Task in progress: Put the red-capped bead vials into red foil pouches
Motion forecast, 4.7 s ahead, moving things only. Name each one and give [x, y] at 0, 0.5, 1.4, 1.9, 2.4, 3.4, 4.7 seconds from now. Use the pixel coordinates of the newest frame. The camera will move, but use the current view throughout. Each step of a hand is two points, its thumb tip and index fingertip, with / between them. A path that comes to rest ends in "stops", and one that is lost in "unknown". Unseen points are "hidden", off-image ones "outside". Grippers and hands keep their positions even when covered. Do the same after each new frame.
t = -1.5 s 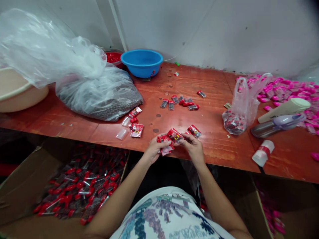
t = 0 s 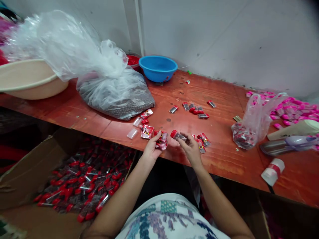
stack of red foil pouches: [161, 141] [166, 140] [167, 137] [169, 138] [171, 138] [171, 145] [151, 138]
red-capped bead vial: [178, 136] [182, 142] [183, 143] [190, 145] [191, 145] [205, 140] hidden
red-capped bead vial: [174, 109] [174, 109] [174, 109] [174, 109] [174, 109] [174, 109] [170, 130]
red foil pouch: hidden hidden [171, 136] [174, 136] [177, 138] [202, 138] [200, 138]
left hand: [162, 132]/[160, 132] [169, 133]/[167, 134] [180, 139]/[174, 136] [183, 144]/[177, 140] [183, 143]/[177, 137] [177, 142]/[173, 139] [154, 131]/[152, 131]
right hand: [180, 139]/[179, 133] [181, 146]/[182, 140] [183, 148]/[183, 140] [184, 150]/[185, 142] [186, 150]/[188, 139] [200, 142]/[201, 138] [169, 134]/[168, 124]

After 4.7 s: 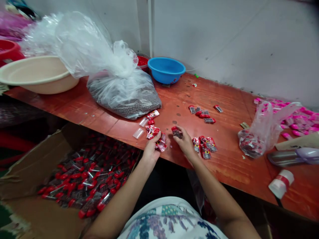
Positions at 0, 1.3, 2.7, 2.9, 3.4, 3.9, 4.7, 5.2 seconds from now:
stack of red foil pouches: [159, 139] [174, 143] [179, 145] [179, 145] [180, 144] [179, 144] [182, 149] [177, 141]
red-capped bead vial: [177, 132] [197, 152] [203, 155] [203, 154] [202, 154] [200, 153] [209, 146] hidden
red foil pouch: hidden [176, 140] [180, 144] [180, 143] [180, 142] [182, 140] [202, 141] [201, 141]
left hand: [161, 132]/[160, 132] [188, 148]/[178, 132] [194, 153]/[184, 134] [194, 154]/[185, 135] [195, 151]/[187, 143] [194, 150]/[187, 144] [189, 148]/[184, 140] [182, 138]/[177, 135]
right hand: [175, 136]/[176, 126] [190, 155]/[190, 146] [195, 158]/[196, 152] [194, 159]/[196, 151] [194, 157]/[195, 151] [195, 158]/[196, 145] [201, 149]/[202, 142] [198, 131]/[194, 128]

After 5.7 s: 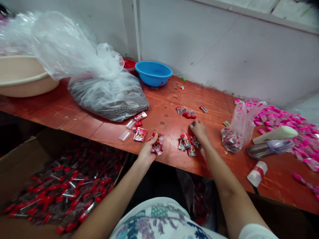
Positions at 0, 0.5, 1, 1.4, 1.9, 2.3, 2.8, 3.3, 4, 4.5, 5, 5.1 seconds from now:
stack of red foil pouches: [157, 144] [158, 145] [158, 143] [159, 140] [162, 142] [162, 143] [164, 144] [164, 144] [166, 144] [168, 144] stops
red-capped bead vial: [195, 123] [182, 137] [174, 145] [173, 147] [176, 149] [178, 152] [181, 151] [182, 153] [183, 155] stops
red foil pouch: hidden hidden hidden [163, 139] [167, 141] [167, 142] [169, 140] [173, 140] [173, 143] stops
left hand: [159, 134]/[157, 136] [159, 135]/[158, 137] [164, 137]/[160, 138] [167, 138]/[163, 137] [173, 144]/[168, 141] [176, 149]/[172, 143] [176, 152]/[172, 146] [176, 151]/[172, 145] [176, 151]/[174, 140] [179, 152]/[174, 143] [178, 155]/[174, 147] [179, 154]/[176, 146]
right hand: [192, 125]/[194, 123] [182, 142]/[184, 132] [173, 152]/[175, 141] [173, 153]/[174, 142] [176, 154]/[176, 145] [177, 157]/[176, 148] [177, 157]/[178, 145] [177, 158]/[179, 149] [179, 159]/[176, 154] [179, 158]/[176, 151] [178, 159]/[174, 155] [179, 158]/[175, 154]

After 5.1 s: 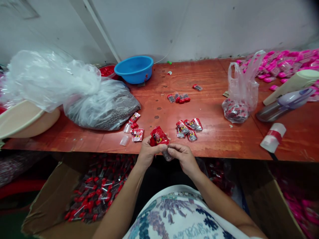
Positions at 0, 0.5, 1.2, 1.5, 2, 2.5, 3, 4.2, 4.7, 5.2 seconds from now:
stack of red foil pouches: [154, 141] [156, 143] [155, 144] [155, 143] [155, 145] [158, 147] [156, 148] [152, 151] stops
red-capped bead vial: [168, 147] [169, 147] [168, 150] [172, 146] [171, 144] [170, 143] [170, 143] [172, 145] [173, 143] [173, 142]
red foil pouch: [160, 136] [162, 135] [163, 137] [160, 134] [164, 132] [167, 130] [166, 131] [160, 133] stops
left hand: [166, 146]/[164, 138] [165, 141]/[164, 143] [165, 146]/[165, 136] [166, 143]/[164, 136] [167, 143]/[166, 144] [169, 144]/[167, 135] [168, 144]/[165, 137] [161, 143]/[163, 147] [162, 145]/[165, 149] [162, 144]/[163, 146]
right hand: [168, 150]/[164, 147] [168, 149]/[166, 145] [170, 148]/[164, 148] [168, 148]/[165, 141] [172, 146]/[167, 146] [172, 144]/[168, 145] [171, 145]/[167, 145] [165, 147]/[167, 142] stops

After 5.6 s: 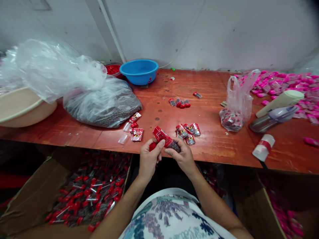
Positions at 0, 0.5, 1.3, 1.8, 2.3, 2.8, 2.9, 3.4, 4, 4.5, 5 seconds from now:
stack of red foil pouches: [153, 146] [154, 146] [156, 150] [157, 150] [151, 144] [139, 136] [134, 134] [135, 140] [136, 141] [136, 147] [137, 150]
red-capped bead vial: [173, 145] [173, 143] [173, 142] [168, 143] [166, 147] [159, 146] [158, 146] [156, 145] [152, 148] [155, 152] [156, 150]
red foil pouch: [161, 136] [162, 135] [168, 132] [166, 132] [161, 135] [142, 132] [136, 131] [136, 137] [138, 138] [143, 142] [145, 144]
left hand: [163, 142]/[162, 146] [163, 142]/[164, 146] [167, 144]/[167, 140] [168, 146]/[166, 141] [161, 141]/[160, 133] [145, 135]/[145, 136] [141, 133]/[142, 135] [140, 139]/[142, 140] [142, 141]/[143, 143] [146, 146]/[146, 146] [150, 151]/[149, 147]
right hand: [167, 150]/[168, 142] [167, 146]/[168, 141] [174, 141]/[171, 139] [171, 142]/[166, 139] [169, 144]/[164, 137] [159, 149]/[155, 142] [159, 149]/[156, 141] [155, 149]/[156, 142] [153, 151]/[153, 146] [153, 153]/[153, 150] [155, 152]/[154, 146]

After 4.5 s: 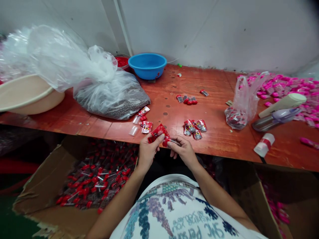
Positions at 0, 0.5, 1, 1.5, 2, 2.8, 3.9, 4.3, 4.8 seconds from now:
stack of red foil pouches: [154, 137] [155, 140] [156, 144] [155, 145] [156, 147] [160, 147] [155, 146] stops
red-capped bead vial: [169, 142] [171, 140] [169, 140] [169, 141] [170, 140] [173, 140] [171, 144] [177, 142] [174, 142]
red foil pouch: [160, 132] [161, 134] [162, 135] [162, 136] [163, 135] [167, 131] [163, 138] [167, 132] [164, 133]
left hand: [164, 136]/[162, 137] [167, 140]/[165, 137] [168, 143]/[166, 141] [161, 141]/[162, 147] [166, 144]/[165, 144] [169, 141]/[168, 144] [163, 139]/[162, 144] [170, 144]/[167, 141] [167, 142]/[167, 143]
right hand: [169, 143]/[167, 140] [171, 142]/[168, 137] [173, 142]/[170, 137] [173, 140]/[169, 137] [174, 141]/[170, 136] [177, 141]/[176, 136] [176, 148]/[174, 143] [177, 147]/[180, 139] [171, 147]/[171, 141]

